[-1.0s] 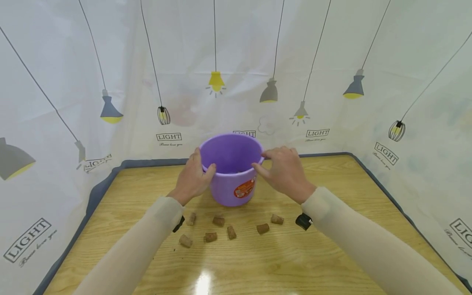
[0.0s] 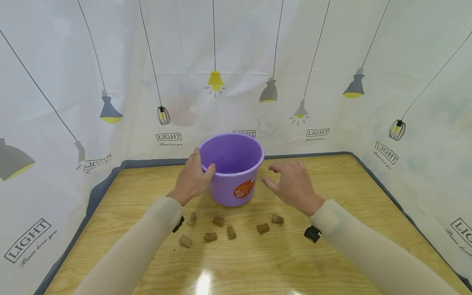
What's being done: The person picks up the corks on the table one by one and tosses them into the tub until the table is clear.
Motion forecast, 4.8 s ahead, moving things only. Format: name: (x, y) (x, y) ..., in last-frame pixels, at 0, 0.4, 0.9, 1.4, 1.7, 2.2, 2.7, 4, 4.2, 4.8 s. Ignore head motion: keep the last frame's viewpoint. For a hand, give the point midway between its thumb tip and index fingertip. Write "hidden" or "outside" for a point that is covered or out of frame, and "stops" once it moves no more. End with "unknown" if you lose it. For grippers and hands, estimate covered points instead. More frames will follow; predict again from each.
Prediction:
brown cork: (277, 220) (277, 220) (277, 220) (277, 220) (277, 220) (277, 220) (277, 220) (277, 215) (275, 211) (275, 198)
right hand: (264, 173) (267, 178) (270, 184) (273, 191) (274, 197) (275, 206) (276, 214) (278, 212) (277, 209) (273, 198)

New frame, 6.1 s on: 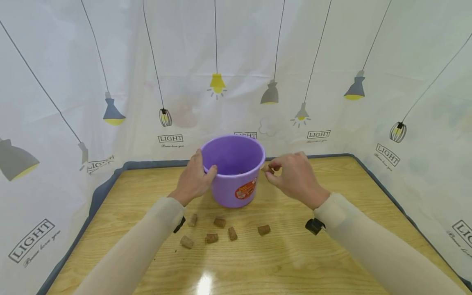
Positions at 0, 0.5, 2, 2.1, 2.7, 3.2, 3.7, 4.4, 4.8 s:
brown cork: (266, 169) (260, 160) (250, 159) (249, 159) hidden hidden hidden hidden hidden
right hand: (265, 171) (260, 164) (250, 162) (249, 162) (251, 159) (252, 160) (255, 165) (258, 175) (261, 181)

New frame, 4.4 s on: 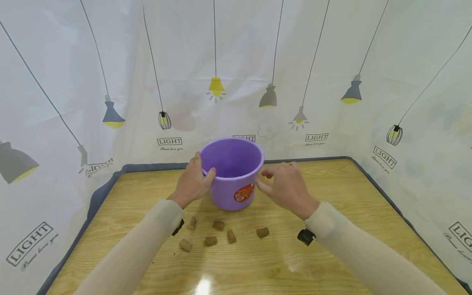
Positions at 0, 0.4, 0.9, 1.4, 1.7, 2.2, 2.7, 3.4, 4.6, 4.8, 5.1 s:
brown cork: (263, 233) (263, 233) (263, 233) (263, 233) (263, 233) (263, 233) (263, 233) hidden (261, 210) (260, 206) (259, 199)
right hand: (257, 177) (259, 183) (261, 192) (262, 198) (262, 203) (262, 215) (263, 224) (263, 228) (261, 210) (259, 206) (257, 199)

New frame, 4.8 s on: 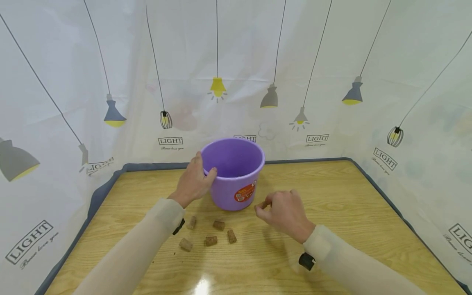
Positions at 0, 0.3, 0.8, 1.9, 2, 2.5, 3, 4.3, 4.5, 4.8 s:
brown cork: (261, 206) (260, 199) (258, 185) (251, 162) (250, 161) (248, 158) (246, 160) hidden hidden hidden
right hand: (260, 207) (258, 199) (257, 187) (249, 164) (248, 163) (246, 160) (243, 161) (249, 158) (250, 160) (249, 166)

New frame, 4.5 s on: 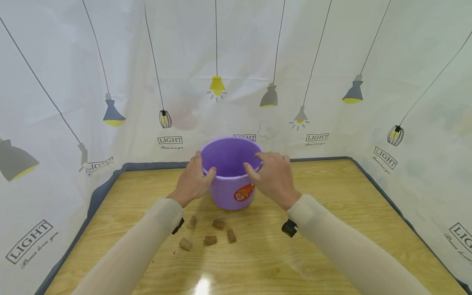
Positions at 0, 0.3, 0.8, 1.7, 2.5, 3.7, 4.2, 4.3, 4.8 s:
right hand: (249, 160) (249, 165) (249, 174) (248, 188) (242, 206) (233, 227) (234, 231) (235, 232) (235, 235)

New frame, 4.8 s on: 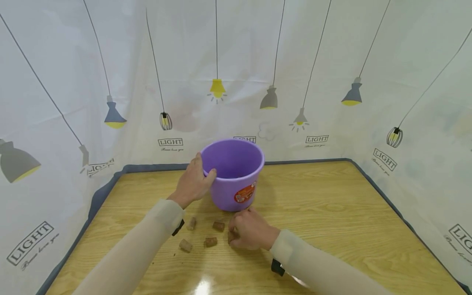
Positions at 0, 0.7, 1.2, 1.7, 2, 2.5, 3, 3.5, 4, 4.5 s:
brown cork: (232, 235) (232, 227) (233, 212) (235, 200) (237, 194) (239, 184) (241, 171) (242, 165) (243, 164) hidden
right hand: (235, 236) (231, 225) (233, 212) (235, 203) (236, 196) (239, 186) (239, 174) (239, 168) (240, 166) (244, 162)

